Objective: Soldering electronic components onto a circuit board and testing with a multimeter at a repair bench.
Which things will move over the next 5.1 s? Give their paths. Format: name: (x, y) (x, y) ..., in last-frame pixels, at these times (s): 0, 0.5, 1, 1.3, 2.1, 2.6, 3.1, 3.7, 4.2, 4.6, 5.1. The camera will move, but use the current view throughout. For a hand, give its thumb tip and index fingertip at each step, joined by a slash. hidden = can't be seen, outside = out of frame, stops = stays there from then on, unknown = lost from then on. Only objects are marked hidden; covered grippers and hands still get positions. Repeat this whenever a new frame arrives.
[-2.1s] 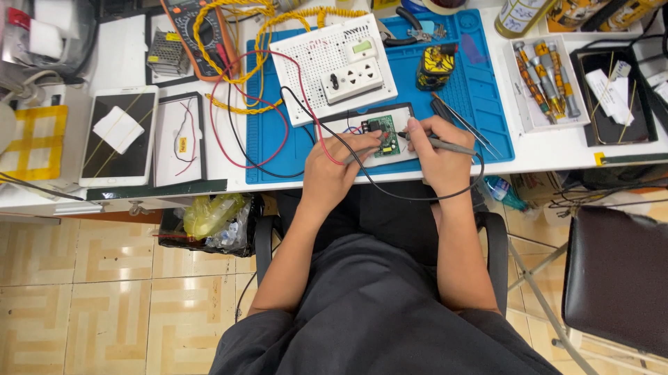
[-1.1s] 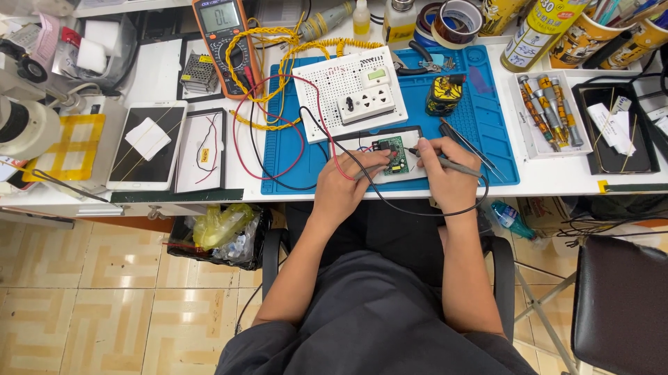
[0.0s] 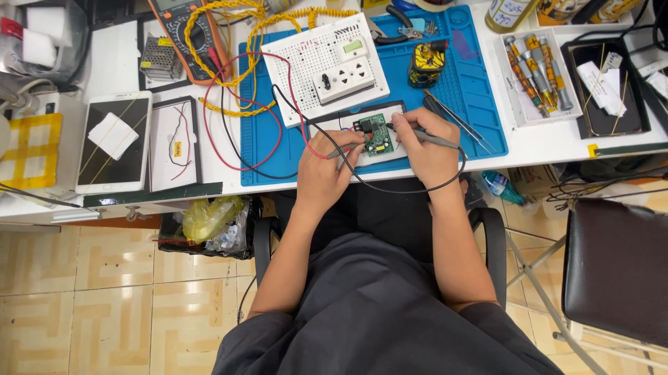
grey multimeter probe with black tip and lead: (426, 136) (429, 123) (427, 125) (424, 125) (422, 125) (423, 126) (430, 127) (436, 137) (435, 140) (433, 139) (437, 133)
right hand: (397, 110)/(396, 128) (401, 96)/(399, 122) (401, 98)/(398, 118) (394, 100)/(393, 118) (393, 101)/(392, 119) (393, 101)/(394, 120) (404, 99)/(399, 124) (416, 105)/(402, 132) (412, 110)/(399, 135) (410, 108)/(399, 135) (416, 102)/(404, 127)

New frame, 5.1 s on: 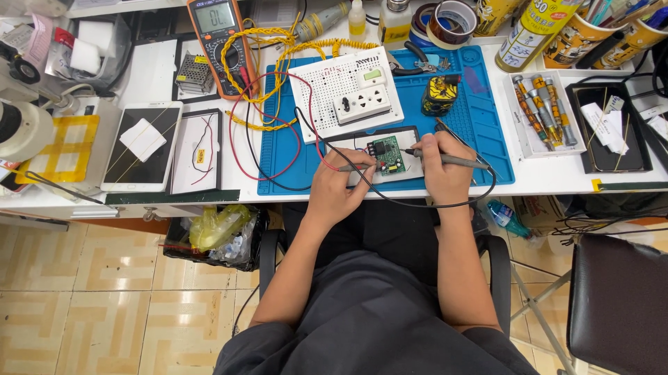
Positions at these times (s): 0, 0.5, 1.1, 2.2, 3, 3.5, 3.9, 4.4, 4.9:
left hand: (371, 167)/(374, 166) (372, 167)/(374, 165) (362, 155)/(365, 153) (361, 155)/(365, 155) (365, 161)/(368, 160) stops

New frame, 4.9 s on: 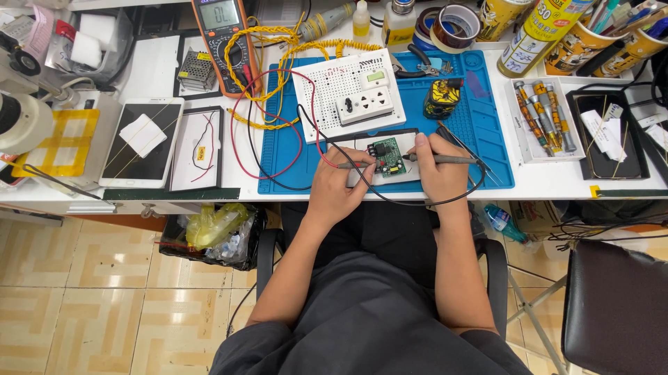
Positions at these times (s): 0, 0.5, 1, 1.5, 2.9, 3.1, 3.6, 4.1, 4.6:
grey multimeter probe with red tip and lead: (355, 165) (355, 165) (355, 165) (355, 165) (354, 164) (354, 164) (343, 157) (343, 160) (338, 123)
left hand: (371, 165)/(373, 165) (371, 165)/(372, 165) (371, 166)/(373, 165) (372, 165)/(373, 165) (372, 165)/(373, 165) (372, 165)/(373, 165) (360, 154)/(364, 152) (363, 153)/(365, 152) (354, 126)/(359, 121)
right hand: (421, 133)/(411, 155) (420, 132)/(411, 154) (417, 132)/(411, 155) (419, 131)/(418, 158) (418, 129)/(412, 142) (413, 130)/(408, 141) (412, 134)/(407, 144) (415, 135)/(410, 154) (416, 138)/(409, 139)

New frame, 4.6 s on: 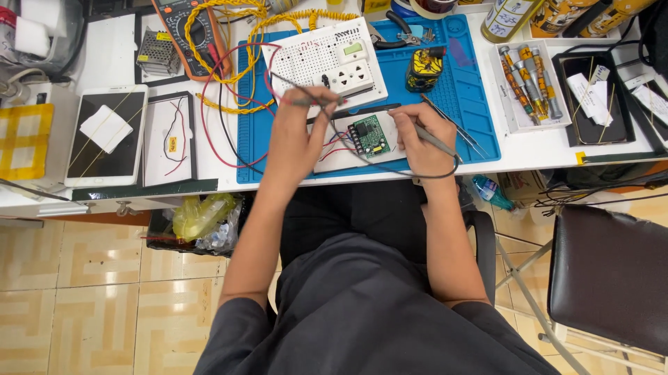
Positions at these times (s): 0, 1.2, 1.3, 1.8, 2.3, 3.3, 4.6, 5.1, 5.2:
grey multimeter probe with red tip and lead: (313, 101) (313, 45) (314, 45) (312, 46) (315, 52) (316, 57) (354, 100) stops
grey multimeter probe with black tip and lead: (430, 138) (415, 111) (416, 110) (414, 110) (414, 111) (413, 112) (414, 109) (413, 113) (409, 115)
left hand: (331, 103)/(335, 97) (327, 60)/(332, 54) (327, 61)/(333, 55) (326, 59)/(331, 50) (327, 64)/(333, 55) (334, 73)/(335, 69) (364, 120)/(359, 111) stops

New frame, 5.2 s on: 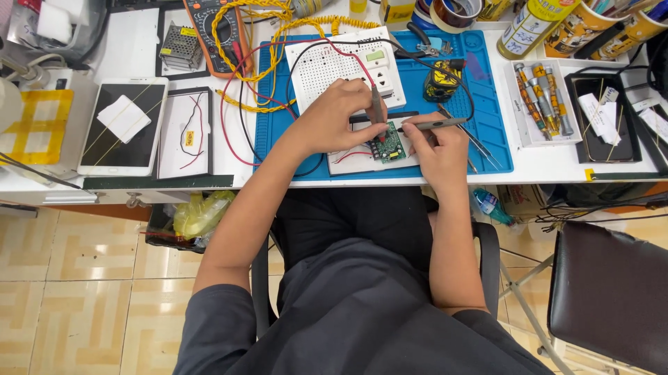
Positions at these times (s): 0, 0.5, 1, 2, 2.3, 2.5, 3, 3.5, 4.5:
left hand: (387, 127)/(382, 119) (385, 116)/(383, 109) (382, 112)/(383, 102) (380, 112)/(382, 102) (385, 123)/(385, 116) (385, 125)/(385, 118) (385, 125)/(386, 119) (385, 117)/(383, 114) (384, 116)/(386, 110)

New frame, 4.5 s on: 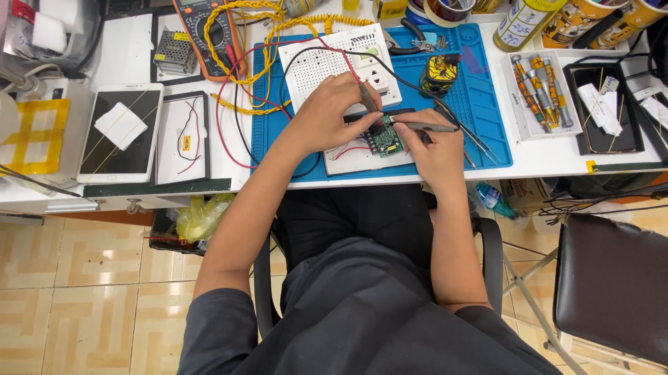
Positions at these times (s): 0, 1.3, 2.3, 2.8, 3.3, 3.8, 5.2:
grey multimeter probe with black tip and lead: (425, 126) (430, 117) (431, 117) (441, 115) (430, 121) stops
right hand: (399, 120)/(396, 117) (410, 116)/(406, 129) (408, 114)/(404, 121) (412, 112)/(409, 125) (405, 117)/(403, 124) (405, 118)/(402, 123) (409, 115)/(407, 126)

